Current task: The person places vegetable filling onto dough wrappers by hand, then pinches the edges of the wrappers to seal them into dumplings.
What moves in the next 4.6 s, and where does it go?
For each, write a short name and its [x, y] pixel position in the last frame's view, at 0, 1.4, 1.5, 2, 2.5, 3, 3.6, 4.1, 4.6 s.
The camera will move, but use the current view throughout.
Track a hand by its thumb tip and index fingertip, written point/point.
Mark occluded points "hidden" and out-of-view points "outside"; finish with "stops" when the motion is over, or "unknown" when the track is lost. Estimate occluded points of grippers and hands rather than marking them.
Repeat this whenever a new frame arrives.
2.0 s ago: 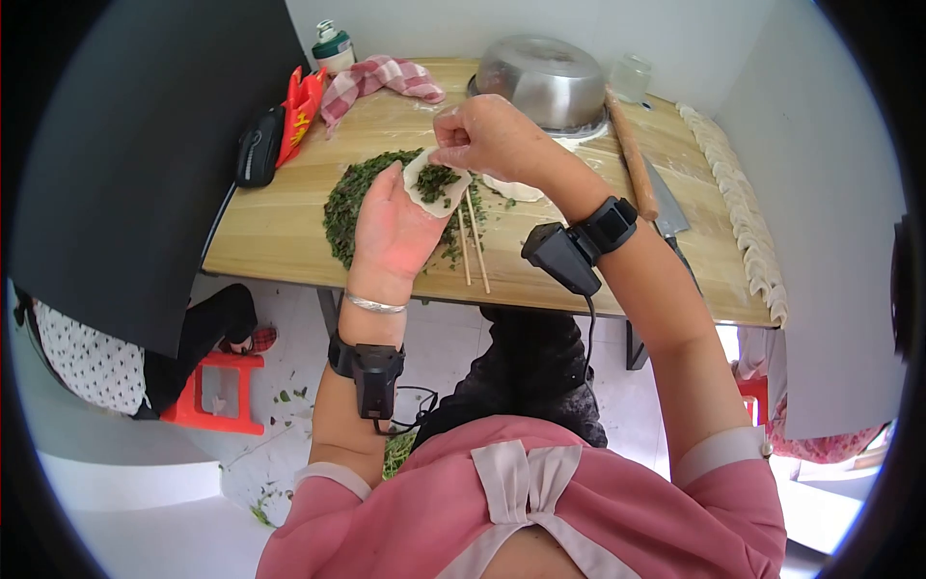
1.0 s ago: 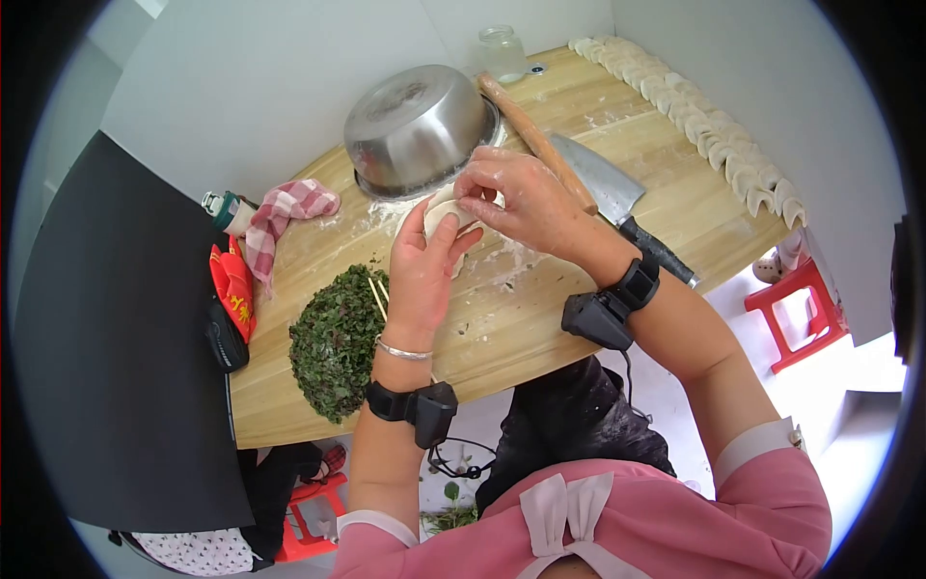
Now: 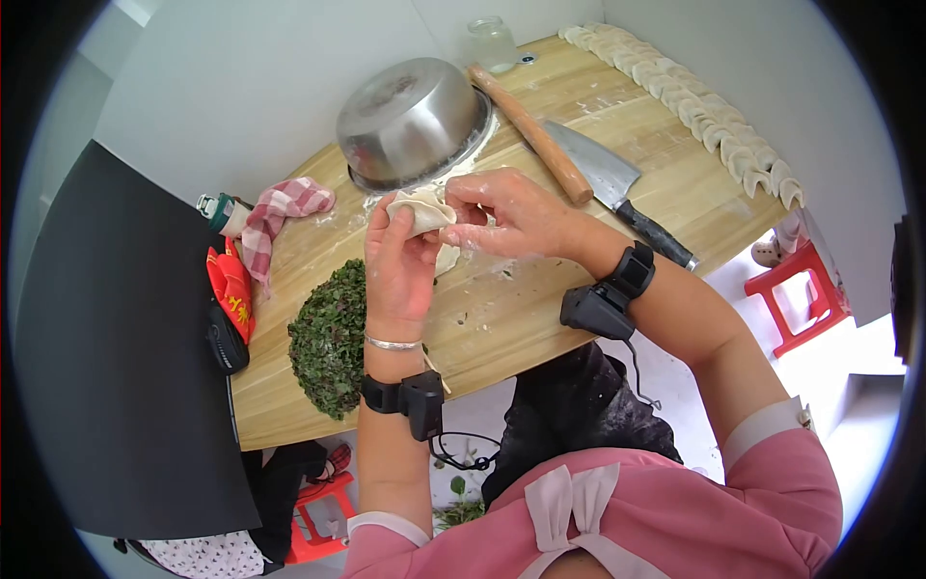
dumpling wrapper with vegetable filling: [421, 216] [418, 213] [420, 214] [432, 221] [428, 221] [428, 227] [435, 230] [442, 227] [447, 228]
left hand: [399, 211]/[404, 192] [405, 214]/[398, 195] [408, 213]/[398, 193] [423, 218]/[417, 192] [427, 213]/[418, 194] [436, 216]/[426, 202] [434, 210]/[436, 207] [434, 214]/[433, 206] [446, 217]/[445, 207]
right hand: [448, 240]/[481, 219] [447, 227]/[478, 218] [450, 237]/[489, 221] [451, 244]/[488, 219] [451, 221]/[471, 213] [456, 229]/[467, 210] [453, 223]/[466, 203] [458, 214]/[468, 197] [457, 211]/[465, 202]

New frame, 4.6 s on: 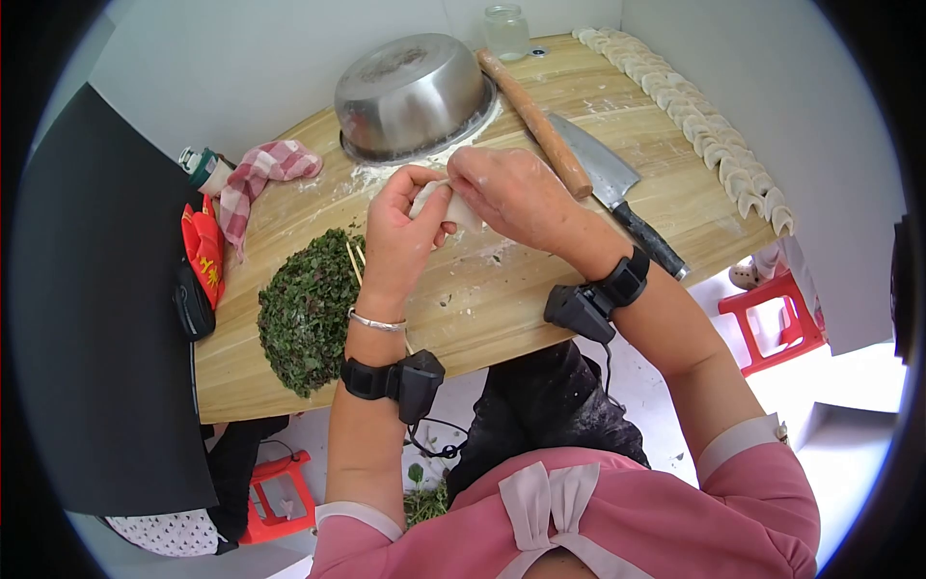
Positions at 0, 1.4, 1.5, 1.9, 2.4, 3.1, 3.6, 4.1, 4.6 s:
dumpling wrapper with vegetable filling: [446, 203] [427, 196] [427, 195] [424, 188] [424, 196] [434, 204] [435, 208] [431, 187] [446, 170]
left hand: [446, 191]/[445, 181] [413, 180]/[425, 172] [413, 180]/[425, 172] [416, 186]/[423, 171] [442, 200]/[440, 183] [453, 210]/[452, 188] [457, 210]/[456, 196] [421, 176]/[430, 165] [390, 164]/[424, 199]
right hand: [459, 186]/[469, 178] [461, 204]/[485, 196] [457, 207]/[486, 195] [452, 192]/[466, 183] [454, 209]/[467, 191] [453, 199]/[466, 190] [452, 199]/[461, 187] [437, 195]/[428, 180] [448, 178]/[440, 162]

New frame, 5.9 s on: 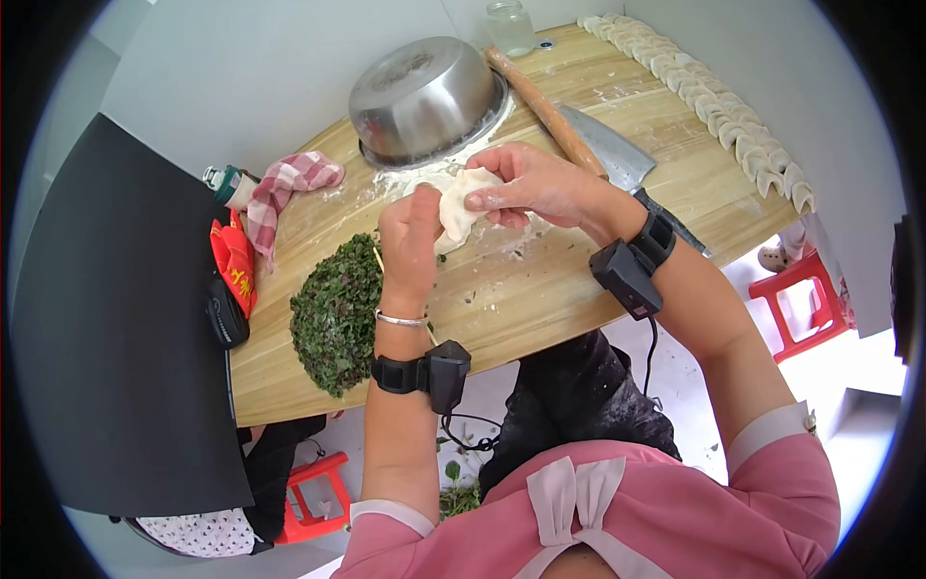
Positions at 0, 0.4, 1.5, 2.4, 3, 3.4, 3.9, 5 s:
dumpling wrapper with vegetable filling: [464, 201] [473, 209] [471, 200] [482, 231] [481, 204] [482, 193] [479, 193] [476, 187]
left hand: [435, 187]/[436, 224] [458, 192]/[461, 219] [428, 172]/[445, 208] [449, 189]/[458, 209] [446, 188]/[450, 212] [458, 191]/[457, 215] [457, 191]/[462, 206] [457, 189]/[461, 206]
right hand: [469, 204]/[469, 200] [468, 211]/[473, 207] [463, 200]/[453, 191] [464, 223]/[462, 228] [461, 197]/[448, 191] [464, 184]/[457, 169] [463, 178]/[470, 172] [469, 169]/[472, 170]

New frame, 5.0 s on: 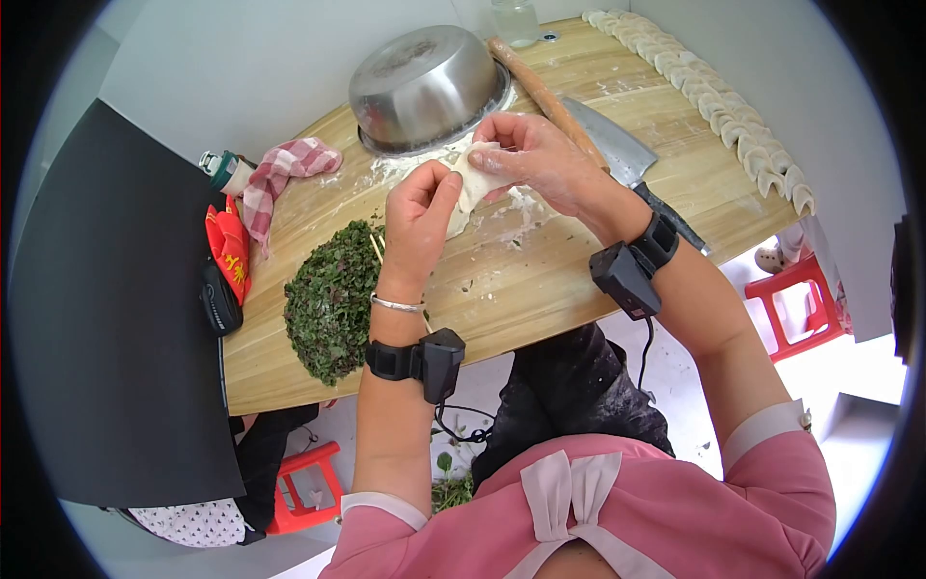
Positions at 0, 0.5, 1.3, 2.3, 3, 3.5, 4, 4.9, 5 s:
dumpling wrapper with vegetable filling: [477, 174] [476, 173] [480, 164] [464, 167] [461, 173] [481, 137] [757, 185] [813, 199] [815, 195]
left hand: [457, 175]/[461, 193] [449, 171]/[455, 192] [451, 171]/[461, 190] [457, 178]/[450, 151] [462, 178]/[457, 156] [456, 173]/[435, 134] [451, 171]/[449, 156] stops
right hand: [471, 156]/[474, 157] [470, 158]/[471, 158] [475, 139]/[473, 151] [477, 153]/[479, 154] [483, 174]/[462, 142] [485, 145]/[478, 124] [757, 195]/[758, 179] [807, 194]/[812, 180] [809, 189]/[814, 182]

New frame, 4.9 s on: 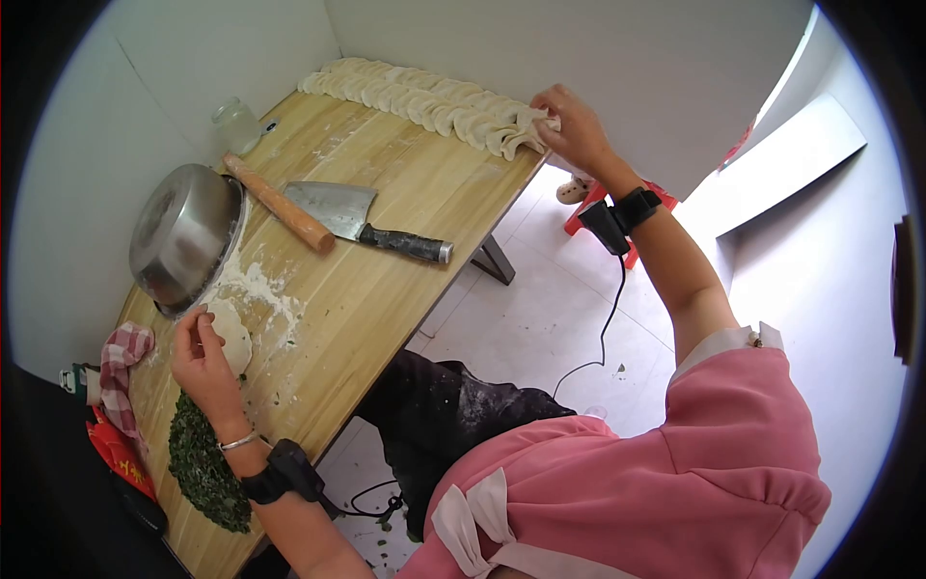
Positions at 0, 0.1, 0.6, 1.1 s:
right hand: [537, 123]/[536, 108] [536, 117]/[539, 107] [503, 153]/[509, 143] [507, 144]/[512, 144]

